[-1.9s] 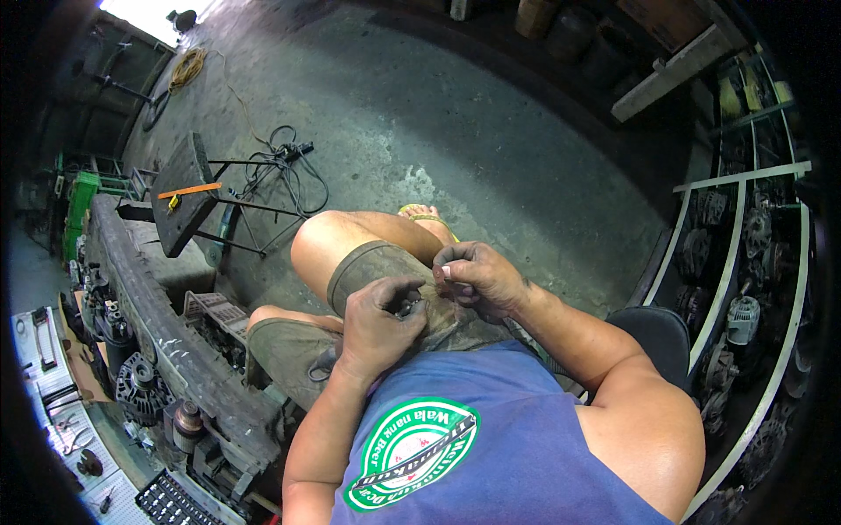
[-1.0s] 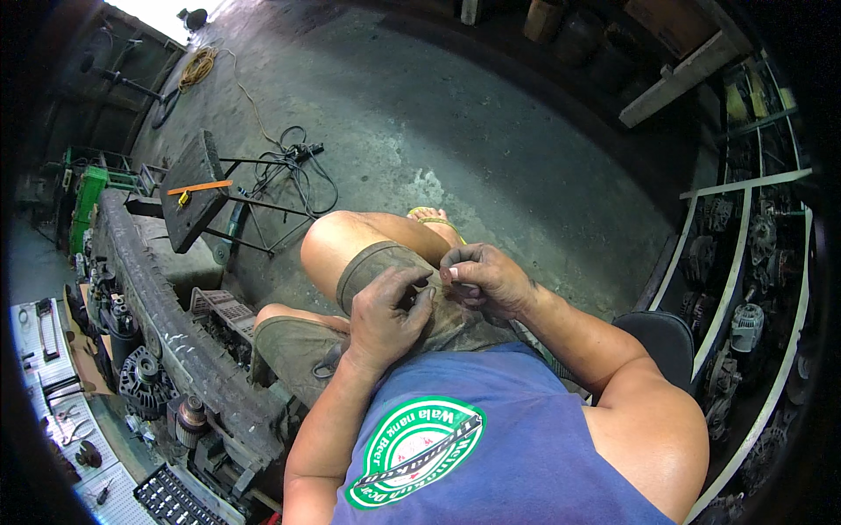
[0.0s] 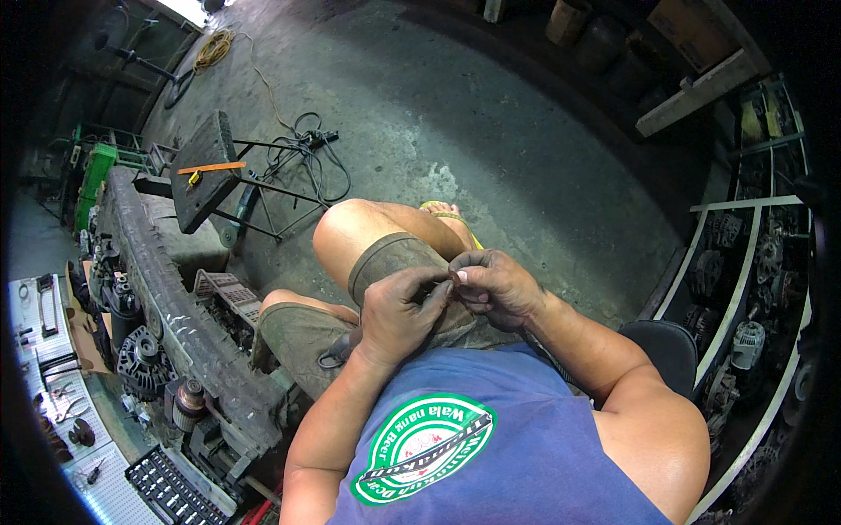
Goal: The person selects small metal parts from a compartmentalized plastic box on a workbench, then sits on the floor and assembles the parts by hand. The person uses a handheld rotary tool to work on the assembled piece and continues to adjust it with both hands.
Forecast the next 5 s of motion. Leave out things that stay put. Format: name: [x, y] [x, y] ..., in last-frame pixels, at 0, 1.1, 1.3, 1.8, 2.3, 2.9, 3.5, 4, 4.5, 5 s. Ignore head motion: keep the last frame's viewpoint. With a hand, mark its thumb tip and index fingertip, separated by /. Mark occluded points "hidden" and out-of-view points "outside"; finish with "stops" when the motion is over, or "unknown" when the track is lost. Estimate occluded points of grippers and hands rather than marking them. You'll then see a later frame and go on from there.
small dark metal assembly: [423, 293] [427, 294] [425, 294] [423, 278] stops

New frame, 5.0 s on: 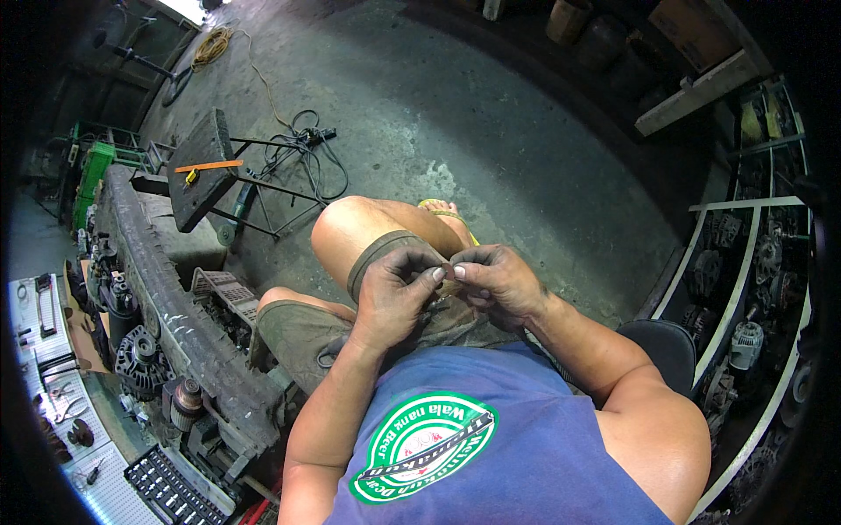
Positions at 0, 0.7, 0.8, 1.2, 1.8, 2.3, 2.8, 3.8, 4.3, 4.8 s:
small dark metal assembly: [415, 276] [415, 278] [415, 278] [421, 281] [423, 286] [427, 302] [432, 304] [436, 303] [439, 297] [449, 296]
small copper piece with wire: [449, 272] [446, 270] [447, 270] [451, 270] [456, 281] [461, 292] stops
left hand: [444, 271]/[441, 266] [439, 272]/[440, 263] [439, 271]/[441, 263] [442, 274]/[441, 266] [449, 283]/[443, 272] [447, 304]/[441, 284] [449, 306]/[447, 291] [453, 303]/[447, 288] [456, 299]/[448, 279] [465, 302]/[456, 275]
right hand: [454, 267]/[444, 271] [452, 265]/[445, 270] [451, 264]/[444, 270] [451, 267]/[449, 265] [460, 278]/[455, 280] [467, 287]/[462, 294] stops

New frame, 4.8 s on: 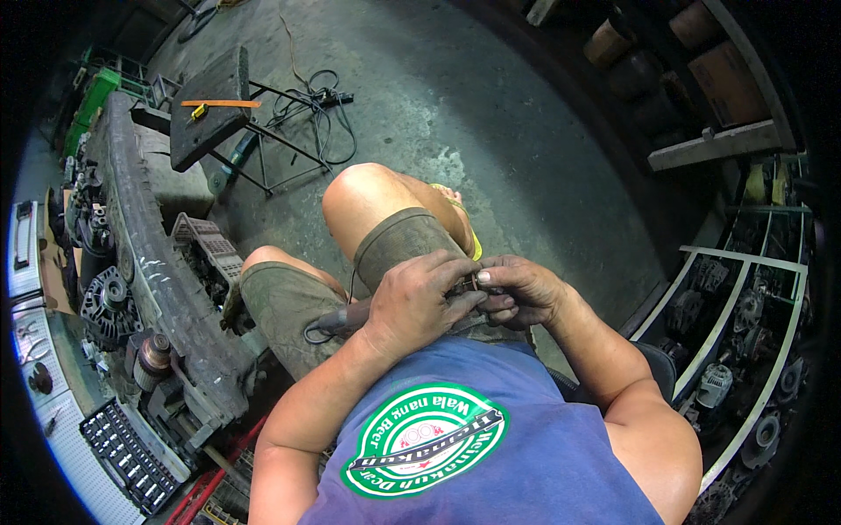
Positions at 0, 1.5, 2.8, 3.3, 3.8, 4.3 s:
small silver screw: hidden hidden hidden [518, 246] [518, 252] [526, 229]
right hand: [479, 274]/[475, 282] [476, 280]/[473, 279] [473, 282]/[477, 276] [505, 251]/[495, 236] [511, 261]/[503, 249] [524, 236]/[514, 222]

